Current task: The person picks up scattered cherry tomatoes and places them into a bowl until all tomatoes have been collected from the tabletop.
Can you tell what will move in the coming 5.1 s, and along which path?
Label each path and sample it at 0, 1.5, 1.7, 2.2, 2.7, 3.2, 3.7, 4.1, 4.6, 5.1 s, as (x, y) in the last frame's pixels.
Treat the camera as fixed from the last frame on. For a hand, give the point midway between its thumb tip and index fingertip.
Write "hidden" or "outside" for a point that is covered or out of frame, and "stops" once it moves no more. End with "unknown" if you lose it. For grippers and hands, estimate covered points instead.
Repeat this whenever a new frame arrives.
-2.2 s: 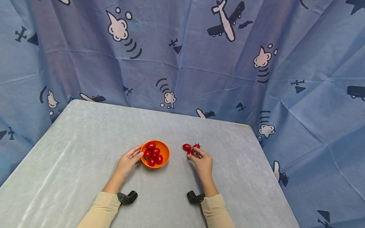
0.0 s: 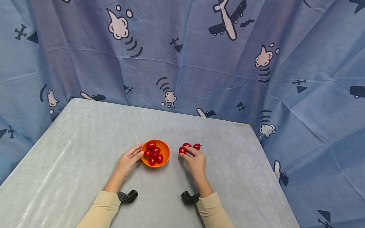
red cherry tomato: (182, 150) (166, 148) (165, 148) (162, 147) (159, 146) (159, 146) (163, 148) stops
right hand: (188, 149) (172, 147) (170, 146) (167, 146) (165, 145) (165, 146) (177, 140) (195, 140) (205, 142) (206, 143)

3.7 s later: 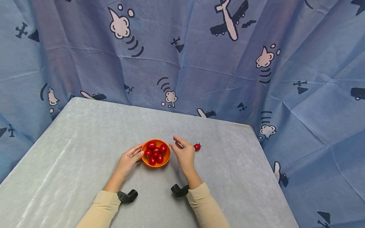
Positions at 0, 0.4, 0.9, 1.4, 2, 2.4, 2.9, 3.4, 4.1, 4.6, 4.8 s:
red cherry tomato: (197, 147) (197, 147) (197, 147) (197, 147) (198, 147) (198, 147) (196, 143) (184, 145) (165, 147) (157, 149) (155, 149)
right hand: (177, 140) (195, 141) (206, 142) (207, 143) (204, 144) (203, 145) (201, 142) (189, 143) (170, 145) (162, 146) (160, 147)

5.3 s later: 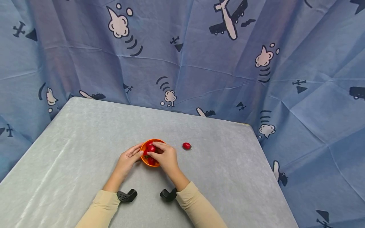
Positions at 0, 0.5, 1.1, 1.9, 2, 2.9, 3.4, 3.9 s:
right hand: (156, 147) (159, 146) (187, 142) (196, 143) (196, 143) (193, 143) stops

